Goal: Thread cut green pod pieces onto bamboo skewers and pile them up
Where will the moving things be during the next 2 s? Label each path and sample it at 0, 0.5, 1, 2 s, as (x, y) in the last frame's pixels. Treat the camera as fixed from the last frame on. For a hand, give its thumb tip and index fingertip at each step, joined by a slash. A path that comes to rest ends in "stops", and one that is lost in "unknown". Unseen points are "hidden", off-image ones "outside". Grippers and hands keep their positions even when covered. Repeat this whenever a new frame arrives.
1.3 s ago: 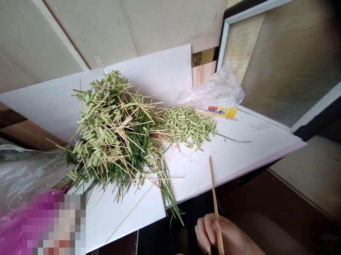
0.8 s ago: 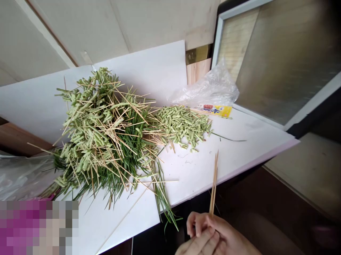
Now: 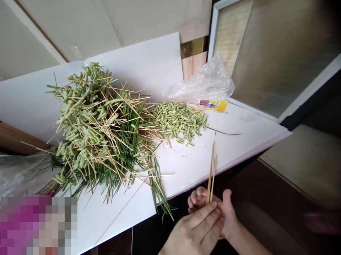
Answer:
bunch of bamboo skewers: (210, 186) (210, 198) (210, 195) (209, 195)
small bunch of long green leaves: (159, 188) (159, 188) (157, 190) (154, 182)
left hand: (217, 236)/(232, 215) (175, 231)/(168, 224) (163, 210)/(174, 199) (161, 197)/(161, 217)
right hand: (225, 189)/(203, 199) (205, 186)/(217, 208) (203, 187)/(216, 208) (202, 188)/(215, 210)

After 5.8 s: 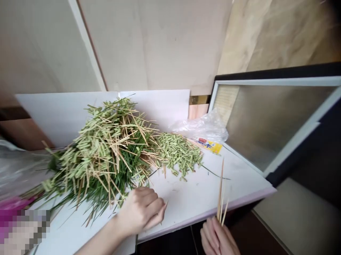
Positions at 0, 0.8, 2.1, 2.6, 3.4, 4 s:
single bamboo skewer: hidden hidden (188, 201) (186, 208) (183, 221) (186, 224)
left hand: (160, 200)/(158, 209) (164, 156)/(167, 164) (168, 169)/(170, 171) (168, 175)/(169, 175) (170, 187)/(168, 193) (171, 189)/(170, 194)

